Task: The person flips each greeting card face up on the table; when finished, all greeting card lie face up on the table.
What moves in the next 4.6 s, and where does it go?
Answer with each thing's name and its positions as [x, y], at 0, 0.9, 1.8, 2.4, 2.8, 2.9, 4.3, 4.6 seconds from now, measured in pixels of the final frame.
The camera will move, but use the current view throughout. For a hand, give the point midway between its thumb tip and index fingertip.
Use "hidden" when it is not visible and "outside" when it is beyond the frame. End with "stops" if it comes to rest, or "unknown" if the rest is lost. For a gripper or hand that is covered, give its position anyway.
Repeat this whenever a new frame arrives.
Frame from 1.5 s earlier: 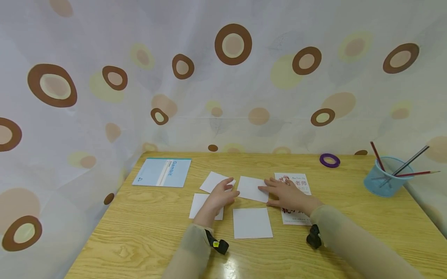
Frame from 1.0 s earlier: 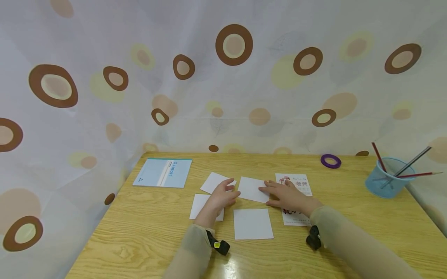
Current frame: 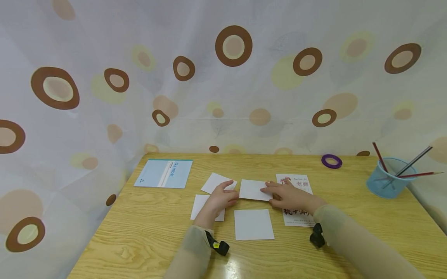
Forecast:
sunflower greeting card: [256, 190] [256, 185] [256, 179] stops
right hand: [267, 193] [269, 184] [274, 172] [276, 171] [277, 170] [277, 171] [277, 177] [276, 178]

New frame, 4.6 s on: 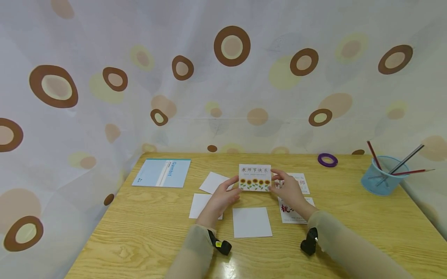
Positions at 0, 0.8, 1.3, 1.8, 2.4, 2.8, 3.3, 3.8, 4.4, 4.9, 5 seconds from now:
left hand: [245, 180] [244, 180] [244, 181] [245, 181] [245, 181] [242, 182] [240, 191] [243, 202] [245, 207] stops
right hand: [273, 177] [273, 179] [273, 180] [273, 180] [274, 181] [274, 180] [273, 190] [271, 201] [267, 220] [266, 225] [266, 225]

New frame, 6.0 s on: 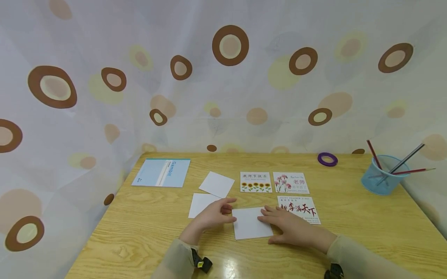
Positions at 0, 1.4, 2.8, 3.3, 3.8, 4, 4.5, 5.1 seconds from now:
plum blossom greeting card: [252, 222] [253, 220] [252, 205] [250, 201] [250, 199] stops
left hand: [242, 207] [239, 202] [240, 198] [239, 196] stops
right hand: [265, 226] [265, 222] [270, 201] [270, 198] [271, 194] stops

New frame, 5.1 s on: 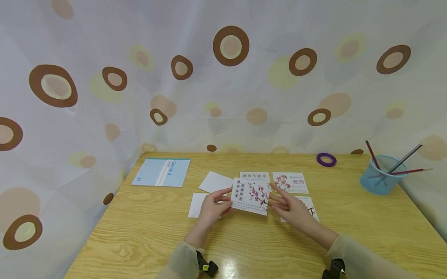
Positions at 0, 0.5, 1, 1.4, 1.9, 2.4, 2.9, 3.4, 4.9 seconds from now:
plum blossom greeting card: [250, 196] [253, 196] [254, 199] [256, 201] [257, 202] [257, 203] [257, 205] [257, 206] [254, 207]
left hand: [238, 193] [240, 196] [241, 200] [244, 201] [244, 202] [244, 201] [243, 200] [242, 200] [211, 179]
right hand: [273, 193] [274, 195] [274, 200] [274, 201] [275, 202] [275, 205] [274, 209] [274, 210] [258, 180]

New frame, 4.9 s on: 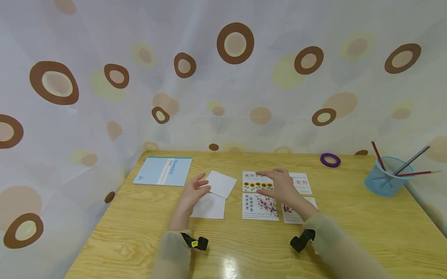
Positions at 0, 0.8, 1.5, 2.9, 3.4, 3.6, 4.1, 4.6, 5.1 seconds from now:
right hand: [261, 180] [236, 184] [231, 189] [231, 188] [232, 185] [232, 185] [232, 183] [234, 175] [237, 172]

